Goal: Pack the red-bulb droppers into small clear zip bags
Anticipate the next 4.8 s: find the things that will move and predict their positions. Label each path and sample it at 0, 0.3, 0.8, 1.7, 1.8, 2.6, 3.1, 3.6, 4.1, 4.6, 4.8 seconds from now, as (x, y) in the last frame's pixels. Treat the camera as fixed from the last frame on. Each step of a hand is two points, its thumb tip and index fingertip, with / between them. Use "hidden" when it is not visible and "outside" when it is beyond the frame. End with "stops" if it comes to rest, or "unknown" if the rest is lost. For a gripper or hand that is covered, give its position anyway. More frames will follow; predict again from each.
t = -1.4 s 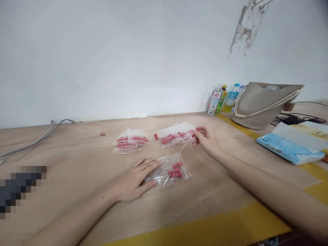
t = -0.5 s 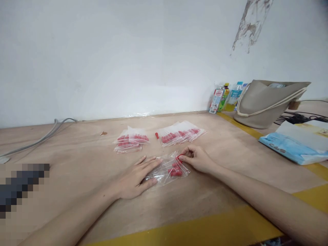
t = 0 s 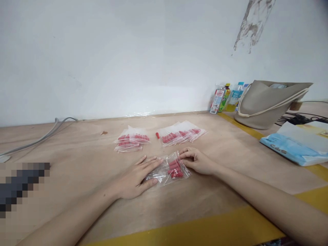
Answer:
red-bulb dropper: (157, 134) (157, 134) (157, 134) (196, 141) (196, 143) (181, 153) (170, 163) (171, 160) (170, 161) (168, 160) (166, 160)
right hand: (179, 162)/(176, 161) (181, 162)/(175, 163) (173, 139)/(170, 139) (197, 135)/(202, 131) (196, 139)/(202, 136) (186, 150)/(190, 148) (177, 162)/(174, 161) (179, 155)/(178, 156) (181, 160)/(177, 159) (179, 160)/(173, 158) (180, 162)/(172, 161)

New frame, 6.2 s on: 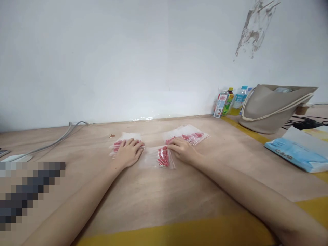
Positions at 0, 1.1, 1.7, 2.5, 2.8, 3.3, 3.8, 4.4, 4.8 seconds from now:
clear zip bag of droppers: (157, 157) (160, 144) (162, 144) (163, 141) (162, 142) (161, 144) (163, 144) (151, 141) (148, 140)
clear zip bag of droppers: hidden hidden hidden hidden hidden hidden (180, 136) (171, 141) (168, 142)
left hand: (143, 149)/(144, 145) (156, 155)/(159, 151) (156, 154)/(157, 155) (167, 150)/(167, 152) (167, 150)/(166, 153) (156, 152)/(157, 154) (146, 155)/(149, 149) (157, 151)/(157, 143) (168, 156)/(167, 152)
right hand: (172, 147)/(167, 149) (173, 148)/(173, 150) (173, 149)/(173, 151) (170, 149)/(171, 151) (170, 149)/(171, 152) (171, 150)/(170, 151) (174, 150)/(172, 149) (170, 155)/(166, 145) (179, 152)/(176, 147)

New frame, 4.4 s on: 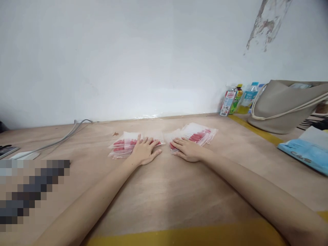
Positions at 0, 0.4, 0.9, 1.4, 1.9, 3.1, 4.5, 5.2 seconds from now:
left hand: (161, 150)/(160, 142) (172, 156)/(171, 151) (168, 147)/(169, 148) (167, 148)/(167, 150) (165, 146)/(167, 146) (167, 146)/(167, 147) (169, 147)/(169, 149) (164, 136)/(168, 136)
right hand: (174, 154)/(170, 144) (183, 151)/(180, 147) (185, 146)/(183, 146) (185, 145)/(185, 147) (187, 145)/(185, 147) (183, 144)/(183, 145) (187, 146)/(186, 147) (189, 146)/(189, 139)

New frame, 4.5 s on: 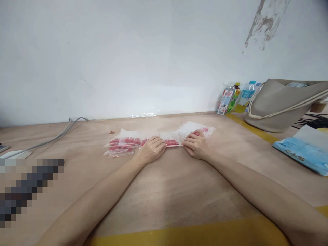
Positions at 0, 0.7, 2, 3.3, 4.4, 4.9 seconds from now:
clear zip bag of droppers: (170, 139) (169, 134) (153, 137) stops
clear zip bag of droppers: (187, 131) (186, 135) (175, 137) (174, 137) (176, 138) (177, 138)
left hand: (166, 145)/(166, 147) (161, 134)/(165, 135) (174, 147)/(174, 147) (181, 145)/(180, 146) (170, 144)/(167, 148) (176, 147)/(179, 138)
right hand: (184, 144)/(183, 146) (186, 144)/(186, 138) (185, 144)/(182, 145) (184, 144)/(184, 145) (190, 143)/(190, 145) (191, 145)/(191, 133)

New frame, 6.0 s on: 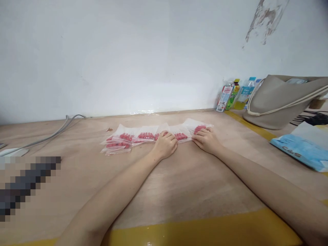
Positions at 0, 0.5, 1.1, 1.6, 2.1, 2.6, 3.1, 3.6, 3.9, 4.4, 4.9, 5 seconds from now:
clear zip bag of droppers: (196, 127) (196, 127) (196, 127) (196, 127) (196, 127) (196, 127) (197, 128) (194, 126) (170, 139) (168, 141) stops
left hand: (177, 142)/(176, 144) (176, 141)/(175, 144) (175, 140)/(173, 144) (177, 140)/(174, 143) (177, 140)/(174, 144) (174, 140)/(173, 144) (177, 141)/(180, 138) (178, 141)/(179, 127) (166, 148)/(169, 143) (161, 150)/(163, 150) stops
right hand: (193, 139)/(193, 140) (195, 138)/(194, 139) (195, 138)/(194, 140) (181, 141)/(180, 141) (182, 141)/(183, 142) (195, 138)/(195, 140) (200, 135)/(197, 129) (199, 130)/(195, 123) (173, 146)/(167, 141) (180, 147)/(178, 148) (178, 147)/(177, 147) (173, 148)/(173, 149)

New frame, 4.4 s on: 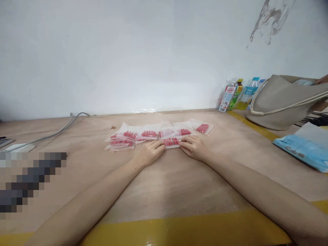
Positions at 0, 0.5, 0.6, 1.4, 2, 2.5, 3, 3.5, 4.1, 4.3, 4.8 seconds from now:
clear zip bag of droppers: (171, 139) (170, 138) (170, 138) (166, 138) (165, 139) (162, 141) (163, 140) (165, 138) (166, 140) (166, 139) (171, 134)
left hand: (164, 147)/(166, 148) (164, 147)/(164, 147) (163, 147)/(163, 147) (162, 149)/(162, 149) (162, 148)/(161, 151) (153, 148)/(154, 149) (155, 149)/(156, 148) (168, 149)/(170, 149) (159, 148)/(159, 149) (158, 147)/(157, 149) (161, 150)/(162, 139)
right hand: (182, 145)/(180, 146) (181, 145)/(180, 146) (176, 146)/(175, 147) (168, 148)/(170, 150) (165, 146)/(168, 150) (180, 145)/(178, 145) (175, 148)/(175, 148) (171, 149)/(172, 149) (178, 147)/(178, 148) (178, 146)/(178, 147) (182, 138)/(179, 140)

